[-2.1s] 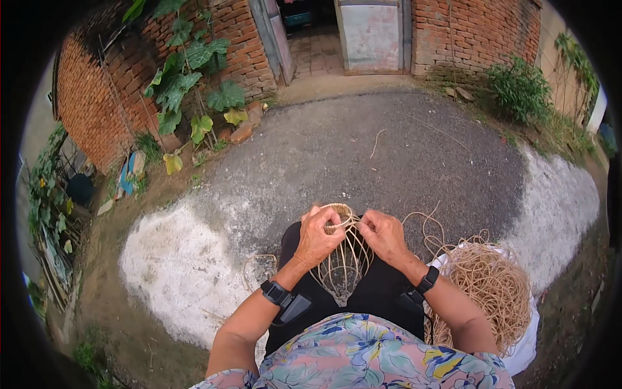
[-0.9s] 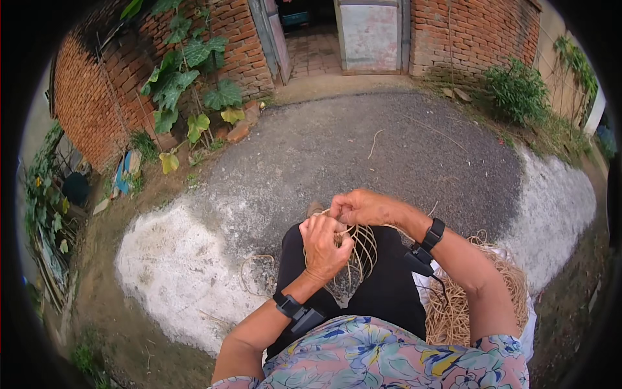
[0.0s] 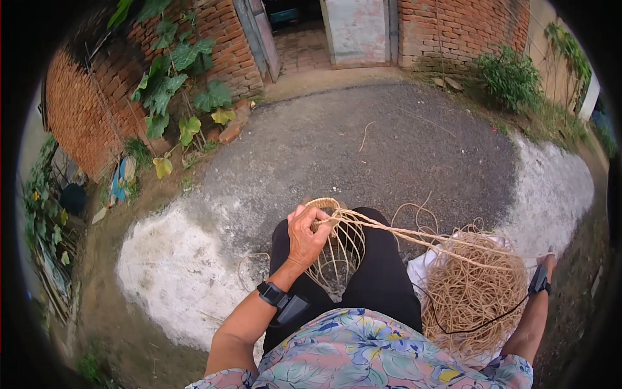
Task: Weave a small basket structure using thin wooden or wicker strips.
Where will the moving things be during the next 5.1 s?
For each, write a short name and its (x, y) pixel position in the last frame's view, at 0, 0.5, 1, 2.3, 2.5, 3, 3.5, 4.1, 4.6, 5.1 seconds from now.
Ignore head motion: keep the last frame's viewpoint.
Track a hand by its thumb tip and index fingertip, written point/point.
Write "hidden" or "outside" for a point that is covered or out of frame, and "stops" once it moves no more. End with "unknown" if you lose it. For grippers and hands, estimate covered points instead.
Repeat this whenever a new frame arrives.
small wicker basket frame: (336, 239) (333, 240) (332, 238) (334, 243) (335, 243) (325, 243) (327, 247) (327, 250) (329, 249) (333, 245)
long twisted wicker strand: (432, 243) (361, 214) (373, 216) (354, 213) (351, 216) (378, 210) (378, 211) (378, 210) (376, 212) (438, 217)
left hand: (327, 223)/(324, 224) (320, 218)/(323, 222) (325, 217)/(321, 225) (326, 222)/(322, 220) (329, 222)/(321, 221) (337, 224)/(325, 223) (344, 223)/(334, 223) (345, 221)/(336, 223) (342, 226)/(339, 220) (339, 233)/(336, 229)
right hand: (545, 249)/(545, 251) (367, 207)/(365, 197) (345, 258)/(341, 251) (356, 217)/(355, 214) (357, 219)/(358, 215) (339, 244)/(341, 240) (343, 243)/(346, 237) (344, 244)/(349, 241) (348, 237)/(349, 234) (523, 197)/(515, 193)

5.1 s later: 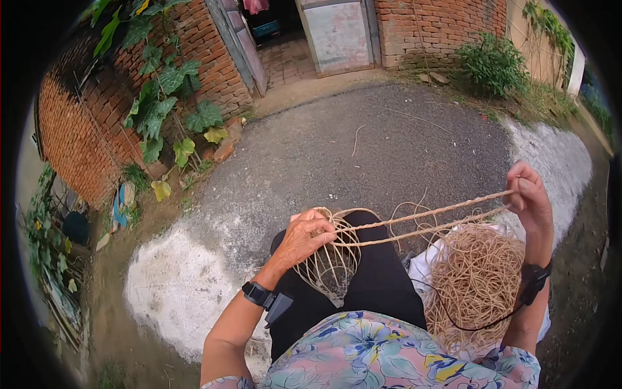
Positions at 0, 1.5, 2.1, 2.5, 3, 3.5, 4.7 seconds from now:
long twisted wicker strand: (428, 213) (393, 226) (452, 188) (395, 245) (347, 259) (349, 212) (381, 218)
left hand: (334, 239)/(330, 236) (314, 214)/(306, 195) (321, 229)/(320, 224) (315, 234)/(323, 228) (321, 235)/(321, 230) (321, 230)/(316, 230) (330, 242)/(329, 229)
right hand: (511, 182)/(503, 179) (339, 213)/(334, 199) (584, 114)/(573, 118) (464, 247)/(468, 241) (347, 265)/(351, 266) (348, 216)/(353, 215) (339, 244)/(340, 238)

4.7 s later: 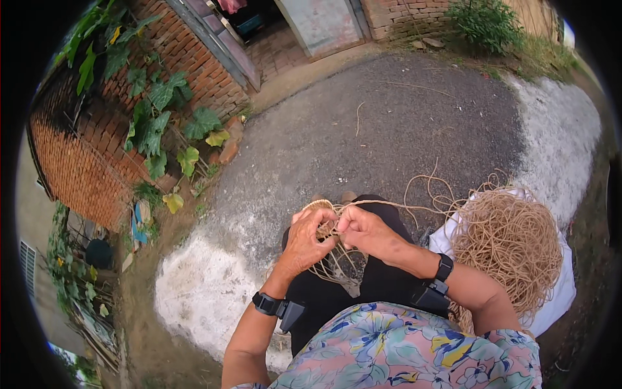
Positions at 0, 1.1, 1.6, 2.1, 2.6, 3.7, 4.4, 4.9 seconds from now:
long twisted wicker strand: (384, 202) (388, 207) (333, 216) (414, 204) (400, 238) (349, 199) (385, 196) (383, 193)
left hand: (334, 233)/(331, 221) (325, 218)/(316, 198) (316, 216)/(315, 208) (326, 216)/(322, 220) (329, 218)/(322, 222) (321, 223)/(317, 225) (333, 222)/(324, 223) (335, 220)/(328, 221)
right hand: (341, 236)/(342, 230) (424, 208)/(424, 201) (333, 218)/(336, 215) (494, 207)/(502, 214) (497, 209)/(498, 213) (347, 203)/(344, 202) (340, 244)/(339, 237) (342, 243)/(346, 239)

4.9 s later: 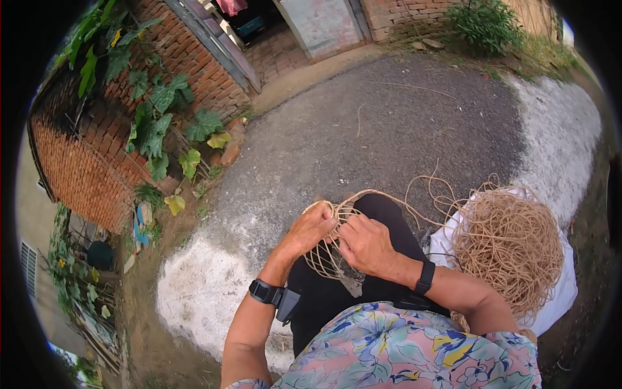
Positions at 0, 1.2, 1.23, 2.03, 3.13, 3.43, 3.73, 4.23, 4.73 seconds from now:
long twisted wicker strand: (384, 194) (403, 209) (402, 213) (377, 199) (395, 242) (371, 235) (369, 216) (398, 218) (402, 220)
left hand: (337, 220)/(329, 222) (335, 224)/(332, 215) (332, 222)/(329, 212) (314, 226)/(315, 216) (320, 226)/(317, 228) (323, 227)/(318, 229) stops
right hand: (343, 243)/(348, 239) (552, 180)/(551, 190) (545, 180)/(544, 190) (333, 234)/(334, 229) (510, 222)/(509, 230) (390, 249)/(388, 232) (377, 221)/(377, 219) (340, 216)/(341, 214) (347, 216)/(345, 214)

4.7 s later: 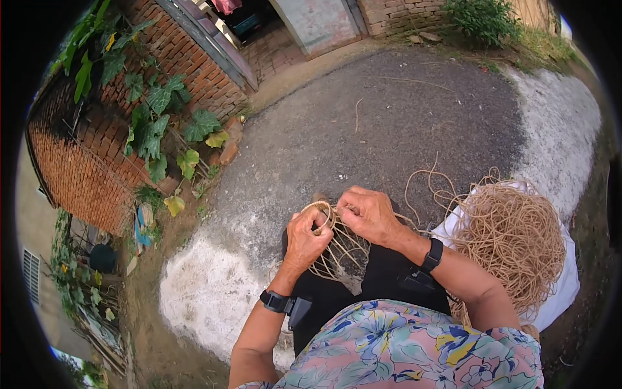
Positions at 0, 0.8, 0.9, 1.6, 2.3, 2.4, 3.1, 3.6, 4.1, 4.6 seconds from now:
long twisted wicker strand: (400, 217) (382, 201) (383, 201) (370, 193) (414, 212) (410, 210) (371, 202) (373, 232) (418, 205) (368, 235)
left hand: (323, 225)/(318, 225) (327, 219)/(322, 224) (322, 215)/(319, 220) (332, 228)/(321, 227) (322, 219)/(321, 209) (323, 218)/(322, 208) (323, 233)/(321, 226) (324, 228)/(320, 229) stops
right hand: (344, 213)/(342, 212) (342, 236)/(339, 232) (341, 236)/(339, 232) (367, 237)/(369, 242) (520, 211)/(526, 212) (497, 209)/(503, 208) (333, 232)/(337, 227) (393, 261)/(393, 247) (513, 209)/(518, 206) (378, 244)/(377, 232)

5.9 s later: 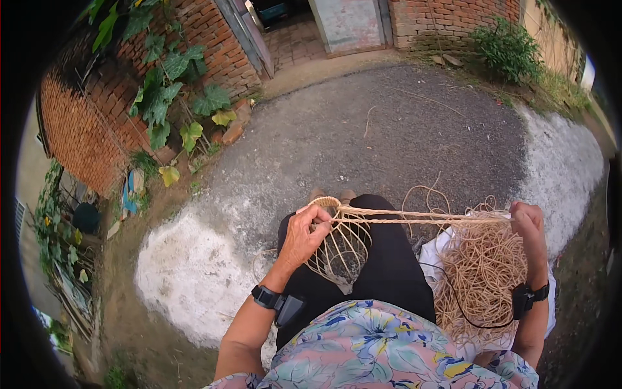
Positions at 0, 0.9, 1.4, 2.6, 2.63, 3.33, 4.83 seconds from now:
long twisted wicker strand: (423, 215) (358, 255) (401, 223) (386, 205) (386, 205) (442, 221) (428, 210)
left hand: (327, 225)/(325, 222) (334, 227)/(329, 228) (330, 224)/(326, 222) (338, 219)/(333, 220) (338, 221)/(333, 220) (343, 228)/(339, 225) (338, 227)/(334, 222)
right hand: (513, 217)/(518, 229) (363, 260)/(367, 259) (351, 216)/(352, 213) (342, 235)/(344, 228) (342, 233)/(345, 227) (568, 202)/(563, 209) (510, 228)/(514, 223)

